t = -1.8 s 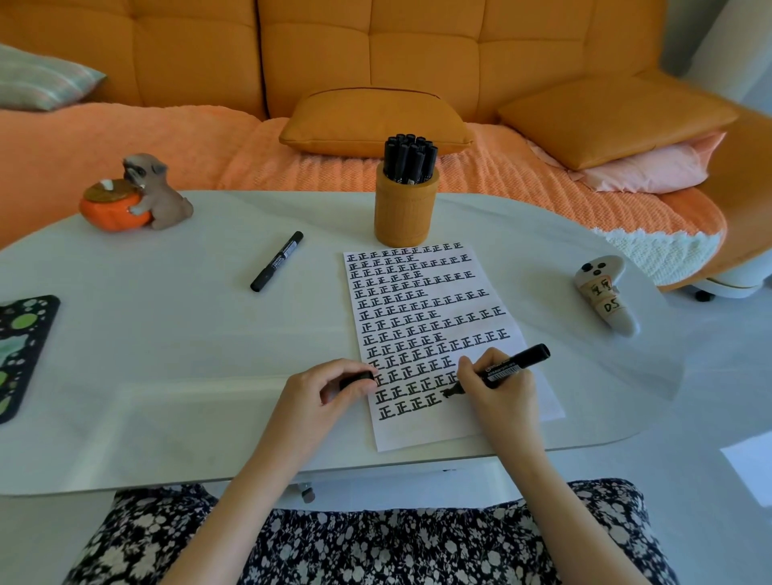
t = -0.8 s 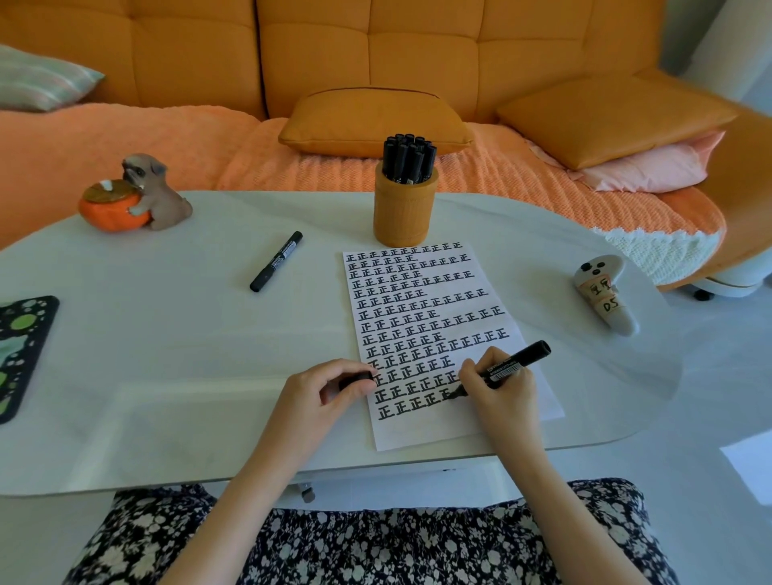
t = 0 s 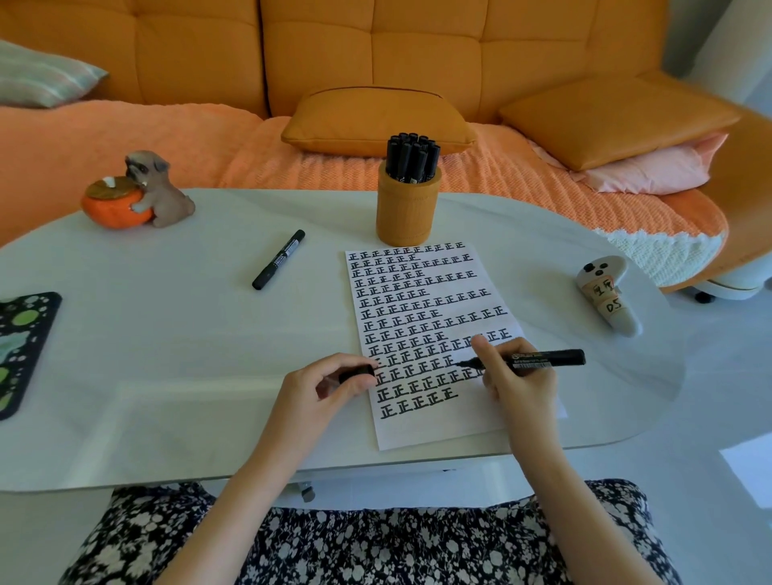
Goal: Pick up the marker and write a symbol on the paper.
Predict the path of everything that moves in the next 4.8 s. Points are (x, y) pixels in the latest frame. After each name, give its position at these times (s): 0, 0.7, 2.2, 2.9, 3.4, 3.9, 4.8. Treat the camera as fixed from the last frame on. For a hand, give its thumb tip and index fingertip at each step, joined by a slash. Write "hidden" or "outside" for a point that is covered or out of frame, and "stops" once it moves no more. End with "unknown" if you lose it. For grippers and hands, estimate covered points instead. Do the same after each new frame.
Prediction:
black marker: (525, 359) (450, 350) (437, 203) (433, 95) (422, 89) (441, 85) (433, 145)
black marker cap: (356, 373) (388, 371) (440, 176) (452, 62) (431, 53) (458, 45) (441, 122)
left hand: (377, 381)/(382, 361) (415, 383)/(401, 365) (368, 239)/(379, 266) (343, 254)/(353, 273) (342, 264)/(351, 278) (355, 244)/(360, 241) (417, 155)/(421, 127)
right hand: (476, 335)/(486, 362) (425, 327)/(447, 362) (427, 200)/(432, 193) (442, 82)/(454, 38) (428, 73)/(428, 25) (450, 67)/(459, 21) (438, 139)/(439, 101)

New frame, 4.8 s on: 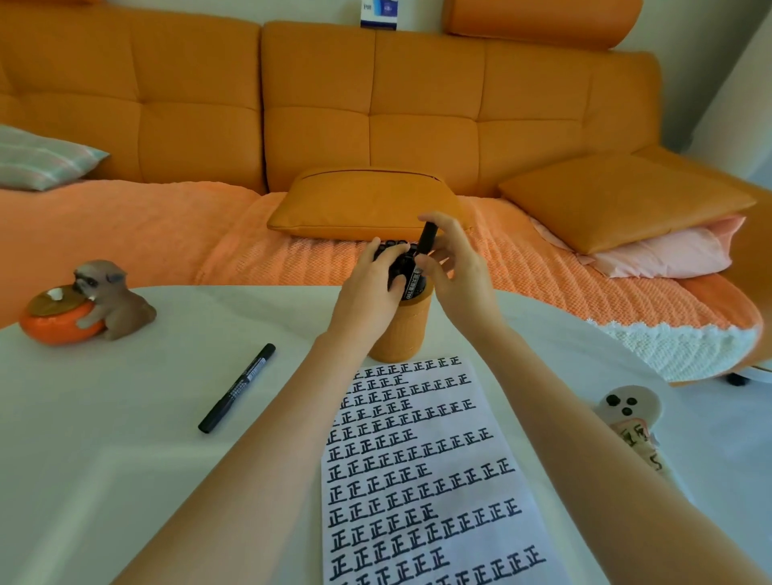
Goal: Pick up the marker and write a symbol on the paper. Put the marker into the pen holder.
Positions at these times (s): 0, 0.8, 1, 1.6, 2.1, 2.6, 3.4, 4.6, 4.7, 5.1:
black marker: (419, 262) (410, 273) (410, 272) (437, 246) (481, 242) (458, 256) (429, 260) (442, 257) (441, 258) (453, 236)
black marker cap: (427, 238) (411, 253) (412, 253) (455, 216) (508, 216) (484, 230) (430, 240) (452, 234) (447, 235) (465, 204)
left hand: (400, 270)/(405, 239) (400, 279)/(401, 247) (401, 281)/(399, 245) (403, 285)/(396, 246) (423, 278)/(422, 256) (420, 270)/(419, 252) (428, 273)/(418, 261) (429, 283)/(391, 220) (432, 286)/(399, 228) (429, 287)/(405, 232)
right hand: (423, 255)/(423, 216) (411, 269)/(407, 233) (411, 271)/(407, 235) (441, 238)/(450, 199) (491, 236)/(512, 199) (470, 248)/(486, 211) (433, 259)/(428, 220) (448, 256)/(448, 221) (446, 256)/(445, 219) (460, 222)/(468, 180)

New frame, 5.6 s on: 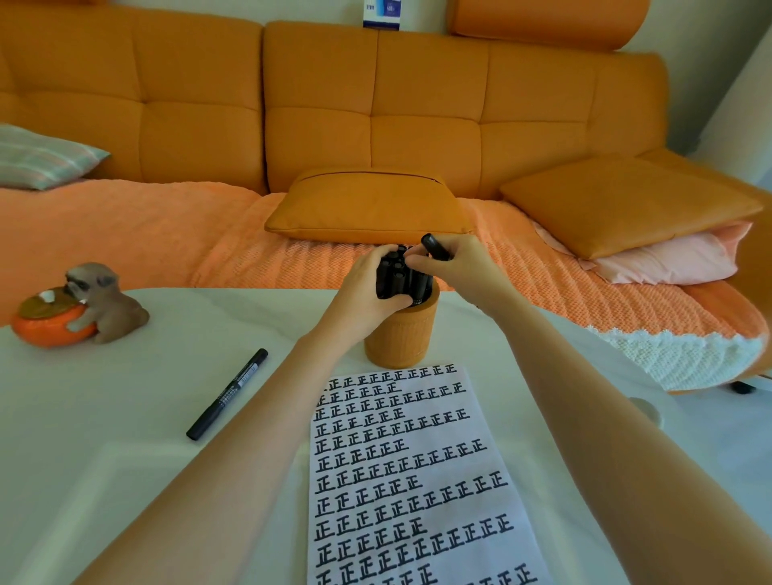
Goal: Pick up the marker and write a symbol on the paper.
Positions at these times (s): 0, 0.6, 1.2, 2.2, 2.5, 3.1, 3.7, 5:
black marker: (444, 257) (437, 255) (460, 263) (428, 272) (430, 283) stops
black marker: (228, 394) (228, 394) (228, 394) (228, 394) (228, 394) (229, 393) (243, 401) outside
black marker cap: (434, 247) (428, 245) (452, 238) hidden hidden hidden hidden hidden
black marker cap: (204, 423) (204, 423) (204, 423) (204, 423) (204, 423) (212, 423) (221, 422) outside
left hand: (413, 295)/(398, 246) (411, 295)/(396, 245) (414, 288)/(394, 238) (410, 289)/(393, 242) (387, 287)/(380, 248) (230, 405)/(214, 368) (216, 430)/(231, 416) outside/(317, 557)
right hand: (414, 257)/(412, 261) (411, 267)/(408, 261) (417, 247)/(422, 243) (410, 287)/(411, 263) (436, 283)/(435, 246) (393, 407)/(365, 406) (368, 461)/(351, 450) (434, 562)/(461, 576)

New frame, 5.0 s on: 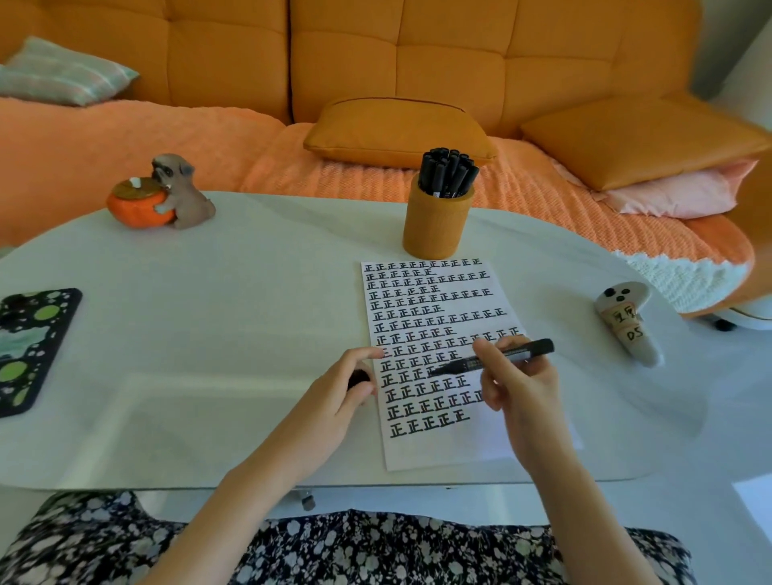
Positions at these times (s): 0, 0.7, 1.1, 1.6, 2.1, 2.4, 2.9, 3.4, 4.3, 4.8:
black marker: (495, 357) (537, 390) (537, 392) (537, 392) (533, 393) (536, 393) (538, 393) (532, 393) (533, 394) (543, 394)
black marker cap: (358, 379) (368, 393) stops
left hand: (375, 380)/(391, 349) (390, 398)/(390, 365) (390, 398)/(393, 375) (391, 400)/(391, 381) (393, 400)/(385, 385) stops
right hand: (478, 344)/(496, 355) (499, 367)/(512, 402) (499, 368)/(511, 402) (503, 372)/(511, 401) (498, 372)/(509, 403) (499, 382)/(508, 405) (504, 378)/(511, 404) (495, 373)/(500, 401) (495, 381)/(503, 405) (507, 382)/(520, 408)

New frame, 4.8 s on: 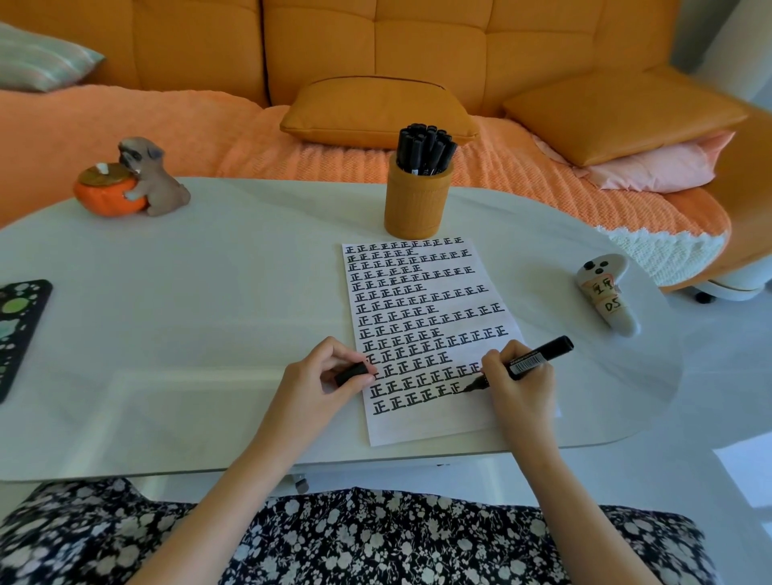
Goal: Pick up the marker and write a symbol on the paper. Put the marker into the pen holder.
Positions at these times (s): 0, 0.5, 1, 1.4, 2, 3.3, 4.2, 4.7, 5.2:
black marker: (521, 364) (537, 358) (473, 335) (439, 339) (423, 327) (477, 113) (442, 141) (440, 153) (439, 152)
black marker cap: (351, 374) (347, 366) (377, 360) (380, 363) (368, 350) (498, 85) (448, 118) (441, 146) hidden
left hand: (374, 377)/(364, 366) (370, 371)/(363, 361) (397, 371)/(387, 353) (404, 373)/(390, 359) (393, 354)/(390, 340) (443, 154)/(405, 112) (427, 148)/(422, 113) (422, 159)/(419, 110) (421, 162)/(403, 108)
right hand: (488, 356)/(500, 380) (502, 329)/(509, 364) (442, 309)/(471, 348) (412, 315)/(441, 359) (396, 306)/(421, 352) (481, 102)/(507, 65) (444, 137)/(448, 108) (435, 166)/(436, 139) (436, 173)/(440, 131)

